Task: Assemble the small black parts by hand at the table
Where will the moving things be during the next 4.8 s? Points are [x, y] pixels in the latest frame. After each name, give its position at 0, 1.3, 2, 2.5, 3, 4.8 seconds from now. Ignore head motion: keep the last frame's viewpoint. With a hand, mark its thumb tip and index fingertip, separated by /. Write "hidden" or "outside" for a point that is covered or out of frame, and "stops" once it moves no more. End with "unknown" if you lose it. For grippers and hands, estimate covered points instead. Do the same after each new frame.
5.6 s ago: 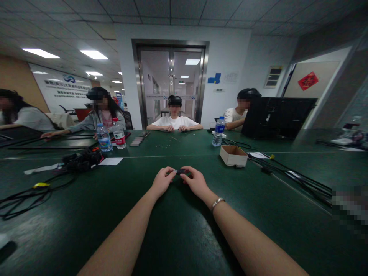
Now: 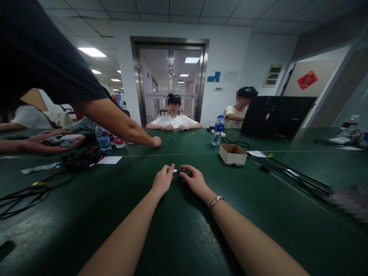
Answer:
small black plastic housing: [184, 171] [184, 171] [184, 171] [184, 172] [184, 171] [268, 167]
right hand: [181, 174]/[180, 168] [181, 173]/[180, 168] [181, 173]/[180, 168] [180, 174]/[179, 168] [181, 173]/[180, 167] [266, 166]/[268, 161]

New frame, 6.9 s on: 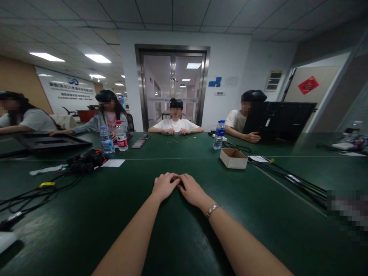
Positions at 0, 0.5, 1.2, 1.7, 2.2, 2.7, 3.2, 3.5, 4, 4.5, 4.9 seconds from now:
left hand: [179, 180]/[179, 178] [177, 181]/[177, 178] [176, 176]/[176, 173] [177, 175]/[176, 174] [178, 176]/[177, 174] [177, 178]/[177, 173] [177, 177]/[177, 173] [177, 175]/[177, 174] [177, 174]/[177, 175] [177, 173]/[177, 177] [175, 171]/[175, 181]
right hand: [179, 185]/[176, 179] [185, 181]/[182, 176] [182, 179]/[183, 174] [181, 179]/[181, 173] [181, 177]/[180, 173] [180, 176]/[179, 175] [181, 176]/[181, 174] [180, 177]/[181, 174] stops

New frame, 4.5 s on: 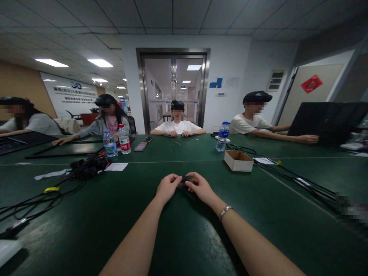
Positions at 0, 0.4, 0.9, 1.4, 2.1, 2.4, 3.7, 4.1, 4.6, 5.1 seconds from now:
left hand: [181, 177]/[181, 181] [180, 174]/[180, 185] [182, 180]/[181, 177] [182, 181]/[182, 177] [182, 181]/[182, 176] [182, 180]/[182, 174] [181, 177]/[180, 173] [181, 177]/[181, 177] stops

